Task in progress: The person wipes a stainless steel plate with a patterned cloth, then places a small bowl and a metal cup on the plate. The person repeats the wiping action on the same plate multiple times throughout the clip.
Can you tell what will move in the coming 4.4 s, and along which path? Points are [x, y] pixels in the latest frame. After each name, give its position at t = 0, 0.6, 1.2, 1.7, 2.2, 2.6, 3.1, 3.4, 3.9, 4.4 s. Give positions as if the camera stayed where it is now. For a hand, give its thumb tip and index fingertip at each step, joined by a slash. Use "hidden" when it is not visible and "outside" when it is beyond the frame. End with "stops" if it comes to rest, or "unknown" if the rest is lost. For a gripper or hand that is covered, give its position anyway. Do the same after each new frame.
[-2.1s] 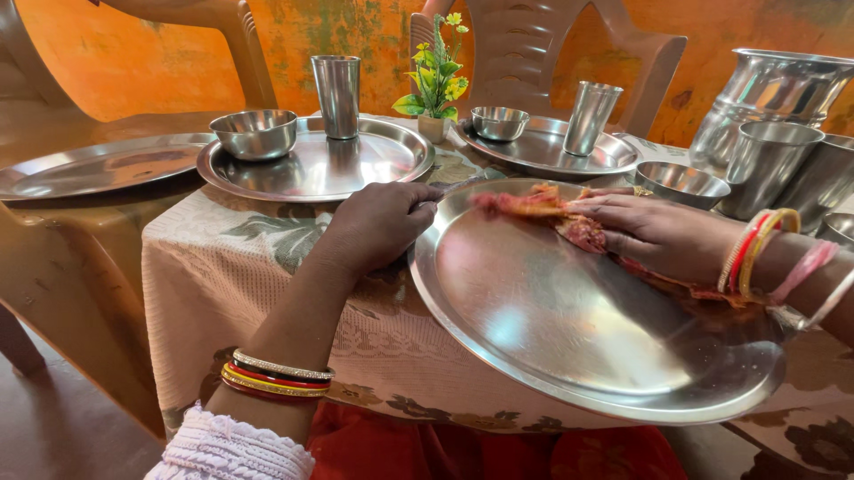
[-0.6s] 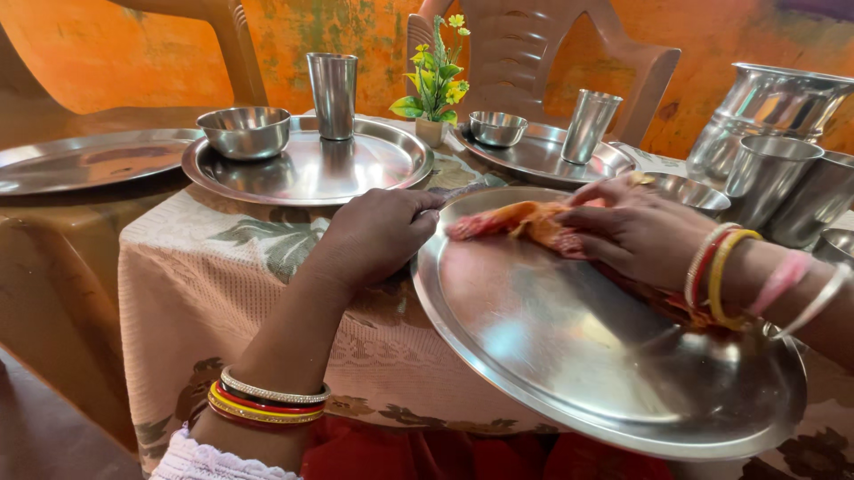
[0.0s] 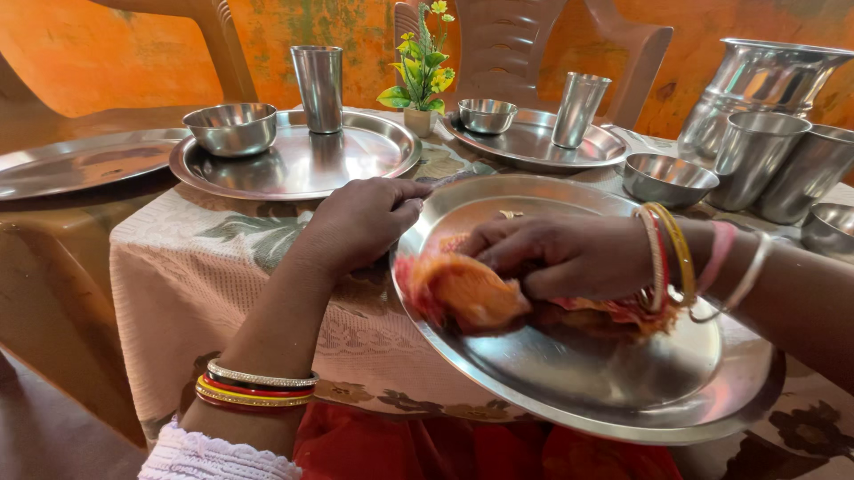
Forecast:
large round steel plate: [582, 304] [584, 302] [593, 302] [602, 301] [608, 286] [619, 308] [610, 320] [604, 339] [614, 326] [610, 325]
red and orange patterned cloth: [480, 293] [522, 252] [536, 233] [556, 218] [497, 235] [530, 233] [561, 230] [486, 251] [565, 237] [554, 232]
left hand: [418, 207]/[428, 190] [418, 202]/[428, 187] [419, 205]/[430, 190] [426, 201]/[434, 194] [456, 217]/[437, 218] [451, 218]/[438, 205] [445, 223]/[436, 222] [444, 224]/[441, 217] [447, 220]/[444, 199] [436, 222]/[438, 216]
right hand: [534, 291]/[483, 295] [522, 292]/[472, 242] [510, 207]/[491, 160] [533, 193]/[514, 161] [472, 210]/[442, 179] [493, 200]/[477, 174] [551, 202]/[525, 172] [474, 222]/[449, 189] [542, 208]/[528, 189] [560, 208]/[522, 167]

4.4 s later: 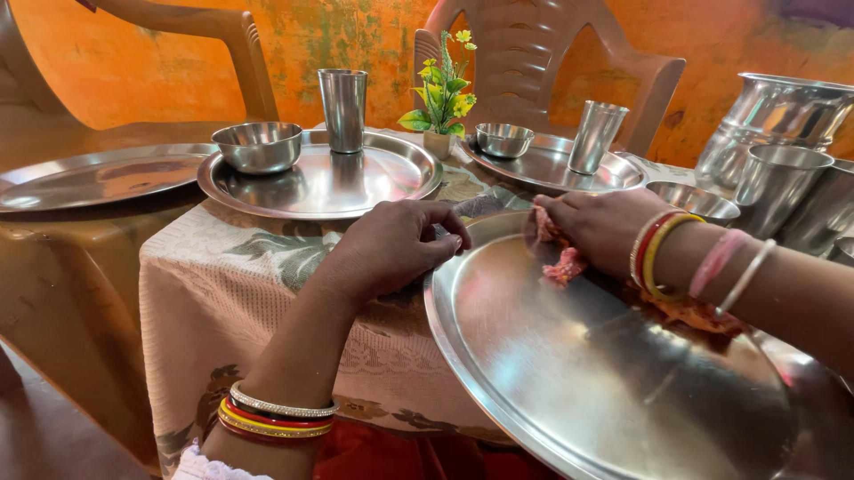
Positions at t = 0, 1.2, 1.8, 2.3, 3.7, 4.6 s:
large round steel plate: [634, 357] [615, 375] [619, 359] [619, 357] [581, 322] [588, 330]
red and orange patterned cloth: [574, 260] [494, 269] [559, 265] [619, 278] [561, 302] [655, 278]
left hand: [462, 246]/[462, 240] [466, 247]/[453, 227] [463, 242]/[453, 223] [455, 243]/[450, 219] [435, 231]/[442, 210] [446, 233]/[450, 215]
right hand: [581, 236]/[543, 195] [495, 250]/[470, 213] [537, 230]/[505, 210] [612, 239]/[582, 211] [497, 260]/[464, 229] [654, 275]/[621, 226]

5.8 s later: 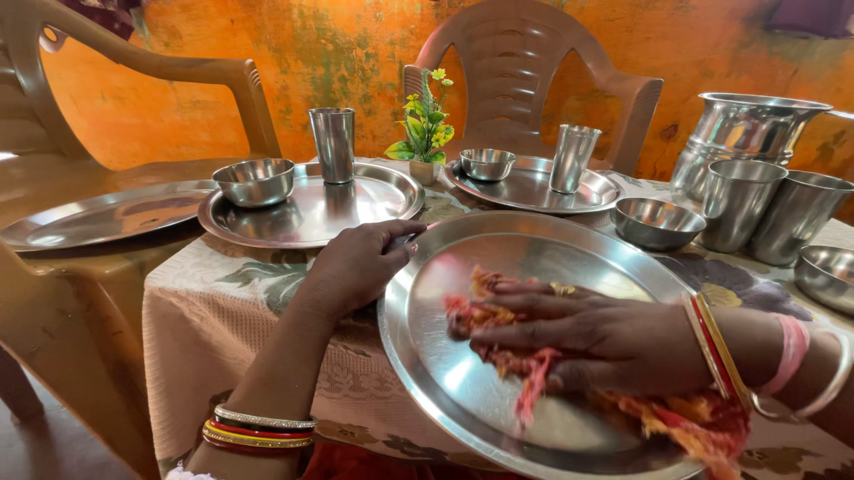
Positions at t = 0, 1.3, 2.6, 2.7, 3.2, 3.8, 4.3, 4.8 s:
large round steel plate: [547, 339] [550, 328] [553, 324] [555, 310] [582, 119] [540, 120] [504, 140] [493, 153]
red and orange patterned cloth: [560, 367] [656, 317] [620, 415] [647, 400] outside [649, 123] [605, 143] [538, 165]
left hand: [414, 248]/[425, 225] [412, 247]/[417, 230] [416, 243]/[412, 233] [416, 228]/[408, 220] [513, 128]/[451, 84] [458, 72]/[434, 108] [356, 132]/[385, 126] [360, 181]/[382, 164]
right hand: [538, 382]/[472, 337] [637, 312]/[615, 314] [643, 471]/[596, 421] [647, 430]/[617, 399] outside outside [638, 48]/outside [549, 96]/[566, 9]

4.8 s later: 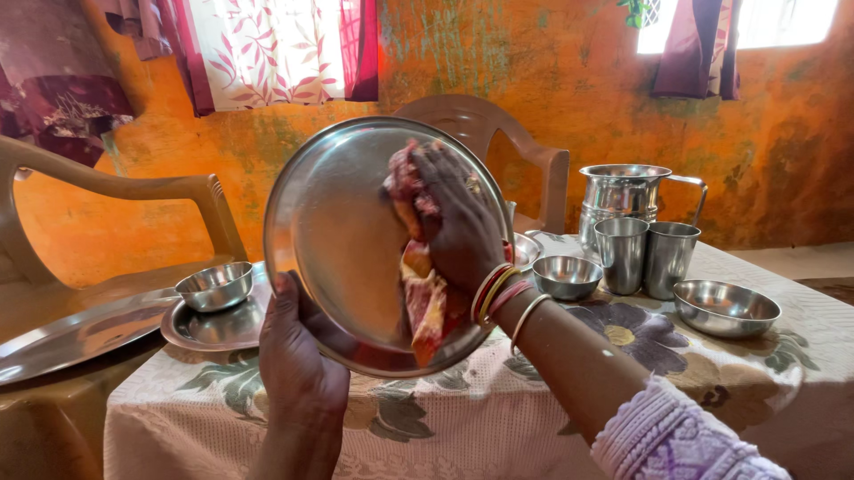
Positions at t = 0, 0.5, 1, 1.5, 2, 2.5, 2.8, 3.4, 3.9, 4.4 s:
large round steel plate: [387, 247] [383, 244] [370, 243] [375, 234] [367, 244] [370, 255] [371, 257] [380, 252] [389, 262] [363, 285]
red and orange patterned cloth: [422, 253] [405, 262] [359, 291] [338, 317] [376, 278] [432, 241] [336, 325] [383, 282] [422, 230] [470, 356]
left hand: [277, 283]/[298, 266] [281, 287]/[301, 272] [273, 289]/[290, 274] [280, 286]/[298, 268] [278, 284]/[298, 271] [274, 298]/[296, 279] [276, 298]/[297, 281] [291, 293]/[317, 279] [291, 297]/[315, 285] [278, 302]/[293, 285]
right hand: [421, 203]/[420, 146] [390, 242]/[355, 200] [330, 285]/[297, 234] [312, 299]/[286, 266] [365, 245]/[361, 192] [440, 198]/[445, 162] [322, 337]/[285, 287] [371, 248]/[358, 209] [415, 184]/[417, 150] [450, 309]/[452, 297]

